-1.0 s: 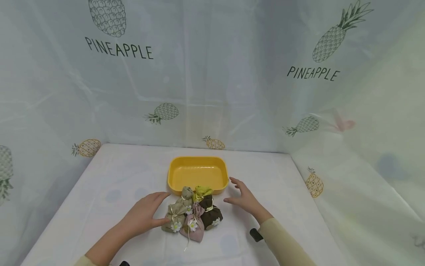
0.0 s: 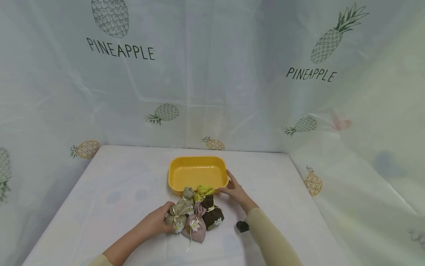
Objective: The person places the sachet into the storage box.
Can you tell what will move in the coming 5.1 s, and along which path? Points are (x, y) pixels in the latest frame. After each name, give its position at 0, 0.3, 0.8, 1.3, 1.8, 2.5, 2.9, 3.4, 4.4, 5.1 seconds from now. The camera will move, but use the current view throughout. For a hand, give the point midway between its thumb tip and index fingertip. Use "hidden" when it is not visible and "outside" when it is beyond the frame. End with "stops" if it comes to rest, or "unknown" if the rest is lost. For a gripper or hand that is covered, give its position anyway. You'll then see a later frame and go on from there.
beige sachet with white flower: (176, 219) (176, 219) (173, 204) (181, 172) (185, 166) stops
left hand: (175, 223) (175, 223) (172, 207) (179, 174) (183, 168) (182, 167) (181, 166) (185, 166) (200, 207) (198, 233)

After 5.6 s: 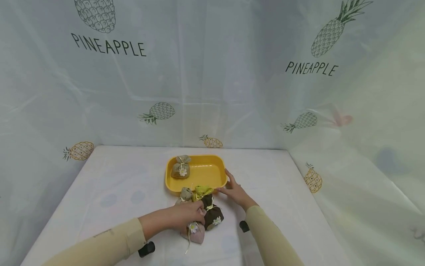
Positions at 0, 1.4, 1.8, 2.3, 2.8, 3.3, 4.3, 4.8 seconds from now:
pink sachet with white flower: (195, 230) (201, 198) (203, 176) (204, 165) stops
left hand: (195, 235) (198, 200) (201, 181) (202, 169) (202, 169) (200, 172) (201, 165) (208, 174)

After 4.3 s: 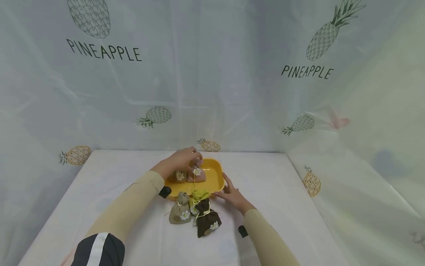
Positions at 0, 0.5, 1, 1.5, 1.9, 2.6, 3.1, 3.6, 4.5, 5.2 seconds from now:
yellow sachet with white flower: (199, 199) (199, 199) (199, 199) (198, 199) (197, 200) (199, 203) (206, 196) (212, 179) (214, 174) (215, 173)
left hand: (198, 168) (205, 178) (203, 199) (200, 206) (200, 205) (203, 201) (210, 191) (215, 173) (218, 168) (220, 174)

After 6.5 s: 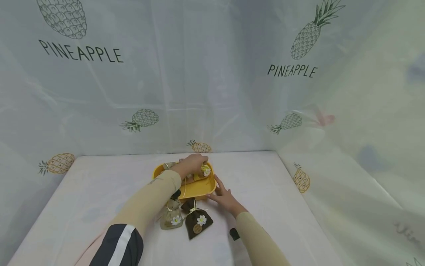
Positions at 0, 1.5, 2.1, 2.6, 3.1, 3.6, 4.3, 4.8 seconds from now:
dark brown sachet with white flower: (198, 221) (198, 221) (198, 221) (198, 225) (198, 224) (199, 227) (202, 222) (190, 193)
left hand: (205, 173) (193, 187) (200, 222) (200, 228) (201, 227) (202, 231) (205, 226) (191, 196)

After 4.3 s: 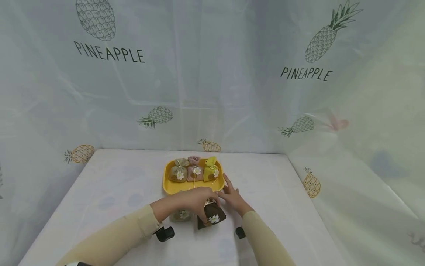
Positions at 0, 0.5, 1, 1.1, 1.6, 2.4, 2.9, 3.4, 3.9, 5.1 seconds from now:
dark brown sachet with white flower: (211, 214) (200, 187) (187, 176) (185, 178) (182, 185) stops
left hand: (213, 219) (201, 191) (188, 181) (187, 182) (184, 190) (185, 190) (184, 187) (185, 198) (184, 207) (185, 217)

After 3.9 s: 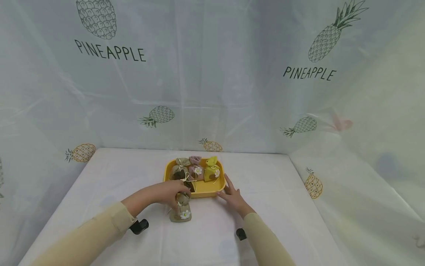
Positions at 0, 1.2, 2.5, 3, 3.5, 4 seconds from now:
beige sachet with white flower: (181, 211) (185, 213) (206, 178) (204, 180) stops
left hand: (184, 207) (185, 218) (207, 179) (206, 180) stops

